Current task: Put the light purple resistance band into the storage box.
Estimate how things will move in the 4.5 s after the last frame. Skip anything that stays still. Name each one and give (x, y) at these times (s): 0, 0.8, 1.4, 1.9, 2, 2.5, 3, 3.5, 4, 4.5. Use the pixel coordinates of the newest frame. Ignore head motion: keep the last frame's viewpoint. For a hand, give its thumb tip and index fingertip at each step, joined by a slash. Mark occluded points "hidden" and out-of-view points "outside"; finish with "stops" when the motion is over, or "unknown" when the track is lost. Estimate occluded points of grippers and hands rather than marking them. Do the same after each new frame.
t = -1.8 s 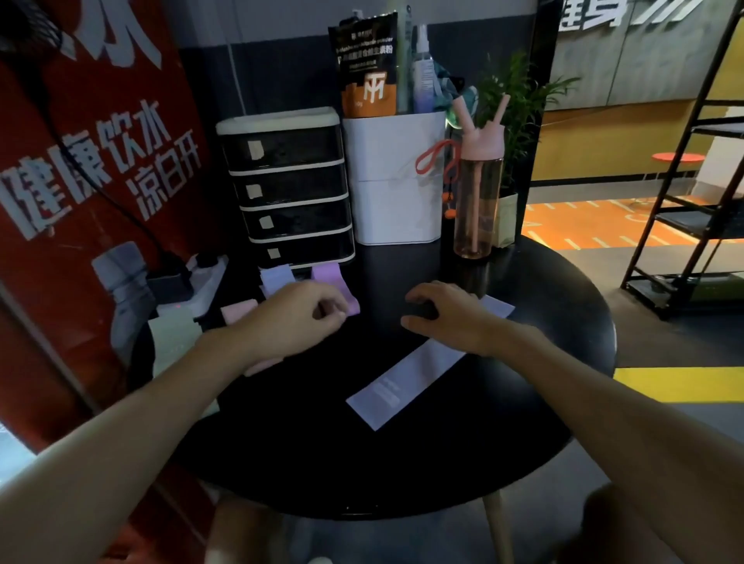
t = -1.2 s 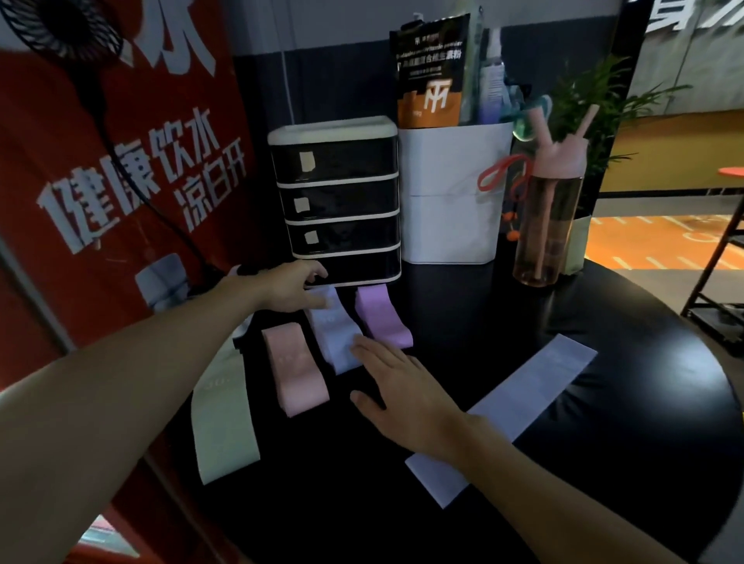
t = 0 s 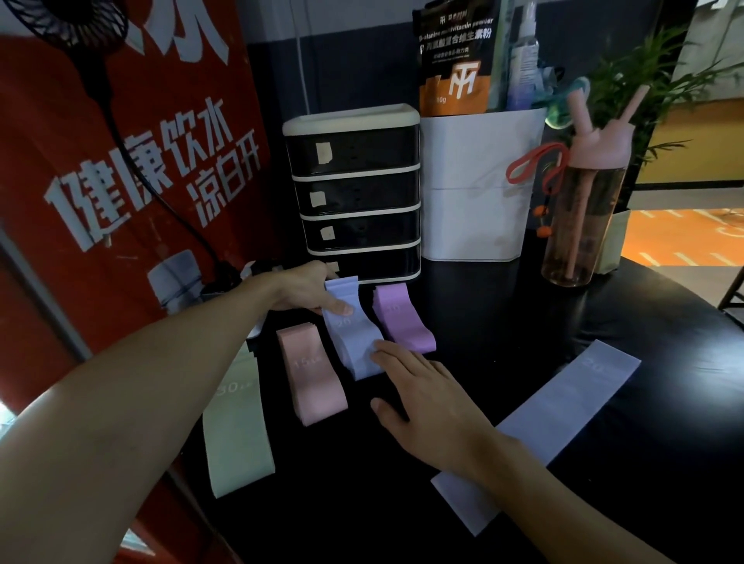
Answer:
stack of folded light purple resistance bands: (353, 329) (356, 331) hidden hidden hidden hidden outside (693, 423) (600, 344) (563, 381)
single light purple resistance band: (546, 423) (546, 423) (546, 423) (546, 423) (546, 423) (546, 423) (538, 421) (532, 419) (580, 425) (554, 416)
left hand: (349, 313)/(344, 301) (352, 297)/(358, 270) (471, 295)/(491, 235) (562, 331)/(543, 313) (543, 338)/(545, 335) (491, 352)/(498, 354) (508, 365)/(517, 374) (544, 309)/(545, 306) (502, 257)/(507, 249) (470, 258)/(510, 264)
right hand: (370, 398)/(367, 345) (377, 388)/(373, 352) (475, 327)/(468, 282) (553, 344)/(556, 311) (544, 354)/(548, 322) (562, 374)/(552, 382) (582, 377)/(590, 359) (626, 358)/(621, 346) (580, 293)/(582, 276) (513, 268)/(529, 251)

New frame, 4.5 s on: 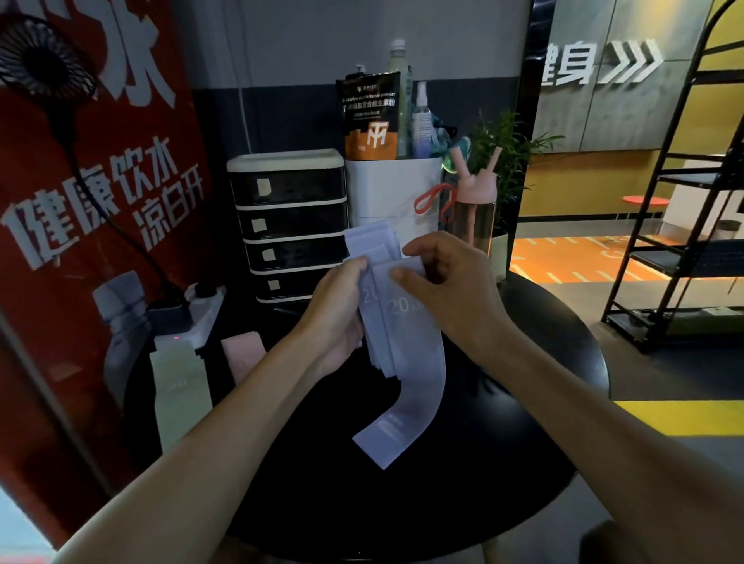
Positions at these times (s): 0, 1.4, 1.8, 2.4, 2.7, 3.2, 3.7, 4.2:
stack of folded light purple resistance bands: (373, 300) (375, 273) (362, 227) (379, 294) (403, 333) (426, 334) (440, 382) (442, 403)
single light purple resistance band: (422, 363) (416, 368) (381, 316) (397, 357) (409, 382) hidden hidden hidden
left hand: (370, 264)/(400, 268) (382, 255)/(405, 256) (338, 201)/(363, 209) (365, 246)/(385, 262) (393, 296)/(410, 296) (436, 341)/(398, 296) (437, 396)/(434, 363) (431, 423)/(430, 343)
right hand: (395, 268)/(404, 256) (400, 250)/(403, 240) (392, 386)/(395, 381) (454, 307)/(433, 291) (444, 304)/(421, 298) (426, 329)/(439, 289) (466, 393)/(473, 327) (454, 424)/(461, 342)

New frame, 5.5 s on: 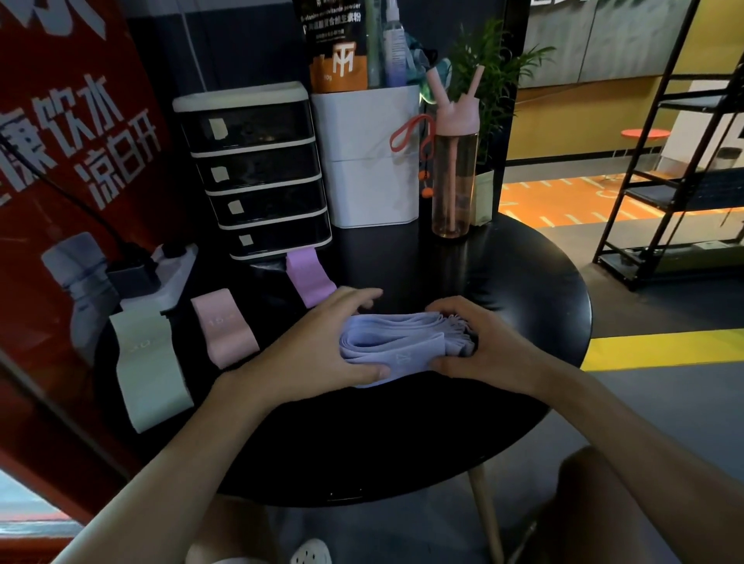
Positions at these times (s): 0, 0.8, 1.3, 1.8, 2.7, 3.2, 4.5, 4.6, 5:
stack of folded light purple resistance bands: (405, 344) (400, 352) (402, 345) (430, 338) (357, 285) (276, 261) (276, 300) (280, 307) (284, 308)
left hand: (388, 368)/(384, 290) (375, 387)/(356, 306) (380, 372)/(369, 298) (428, 358)/(415, 333) (351, 248)/(334, 217) (265, 225)/(257, 204) (268, 270)/(268, 255) (274, 292)/(274, 280) (275, 297)/(277, 292)
right hand: (430, 361)/(426, 313) (421, 370)/(419, 308) (425, 362)/(422, 315) (436, 361)/(432, 301) (362, 305)/(357, 288) (278, 297)/(297, 275) (287, 323)/(283, 289) stops

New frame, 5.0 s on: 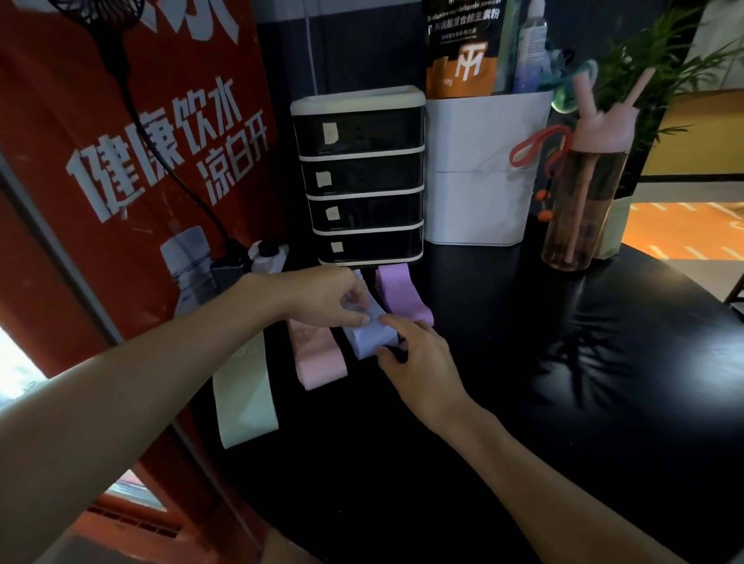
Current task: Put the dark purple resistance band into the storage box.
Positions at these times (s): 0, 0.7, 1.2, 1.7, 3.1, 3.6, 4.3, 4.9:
black four-drawer storage box with white trim: (363, 178) (363, 178) (365, 178) (349, 141) (576, 214) (563, 212) stops
left hand: (367, 318)/(369, 311) (364, 224)/(362, 216) (344, 175)/(304, 145) (322, 136)/(281, 94) (517, 214)/(494, 142) (437, 247)/(436, 234) (396, 273)/(382, 271) (399, 272)/(398, 265)
right hand: (383, 347)/(379, 311) (411, 228)/(411, 215) (384, 164)/(413, 134) (380, 122)/(410, 77) (617, 210)/(692, 130) (567, 260)/(594, 225) (421, 344)/(424, 288) (418, 349)/(423, 292)

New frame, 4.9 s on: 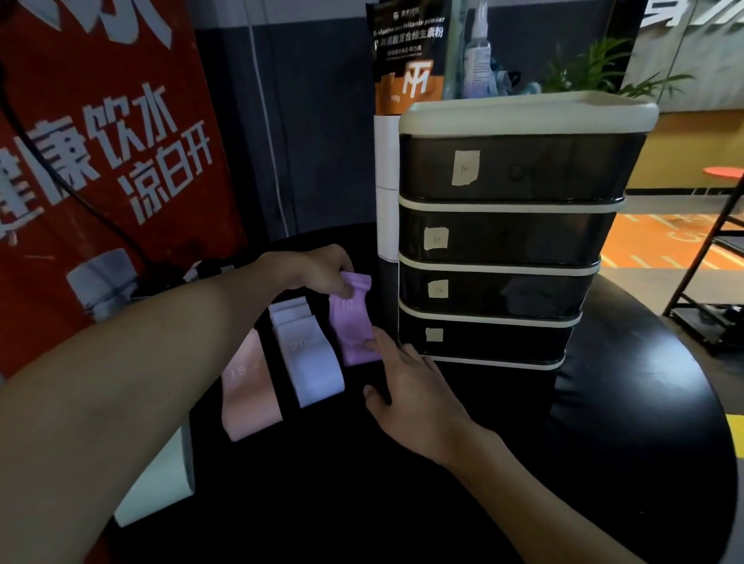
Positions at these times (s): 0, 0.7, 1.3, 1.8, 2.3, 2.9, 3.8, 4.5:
stack of folded dark purple resistance bands: (353, 319) (421, 327) (491, 427) (489, 434) (493, 434) (482, 451) stops
black four-drawer storage box with white trim: (508, 235) (508, 235) (508, 235) (508, 235) (508, 235) (508, 235) (508, 235) (469, 232)
left hand: (349, 295)/(349, 288) (397, 290)/(409, 256) (452, 434)/(467, 388) (446, 431)/(456, 417) (447, 433)/(454, 420) (435, 433)/(446, 415) (431, 236)/(393, 183) (395, 210)/(378, 165)
right hand: (363, 384)/(370, 320) (430, 375)/(439, 348) (538, 444)/(532, 414) (546, 443)/(537, 416) (553, 441)/(541, 415) (543, 447)/(534, 440) (548, 249)/(588, 195) (551, 204)/(575, 169)

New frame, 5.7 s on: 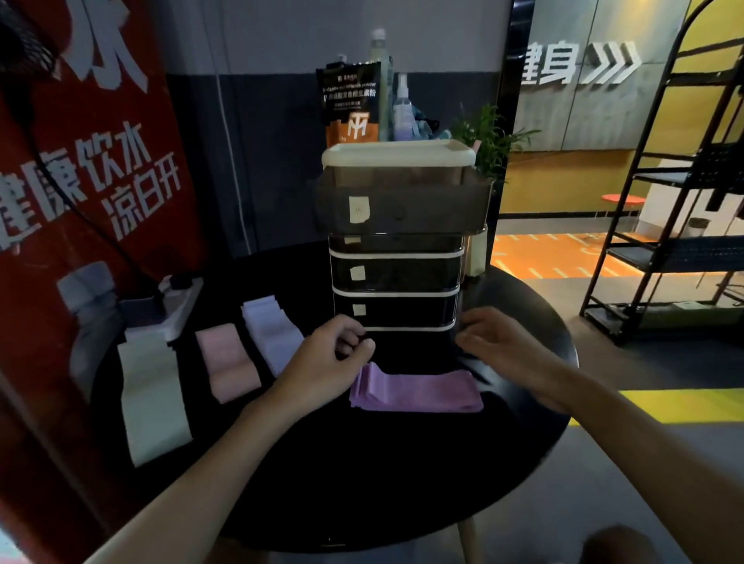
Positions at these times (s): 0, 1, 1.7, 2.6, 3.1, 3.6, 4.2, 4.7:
stack of folded dark purple resistance bands: (416, 391) (420, 395) (422, 391) (422, 126) (402, 172) (399, 188) hidden hidden
left hand: (370, 340)/(369, 335) (385, 395)/(387, 362) (382, 392)/(391, 376) (365, 123)/(367, 85) (367, 172)/(362, 159) (367, 191)/(367, 174) (367, 186)/(355, 140) (367, 174)/(351, 145)
right hand: (455, 338)/(454, 324) (462, 401)/(466, 385) (459, 395)/(455, 373) (482, 129)/(481, 98) (442, 170)/(441, 161) (436, 188)/(438, 172) (444, 187)/(440, 144) (432, 188)/(445, 152)

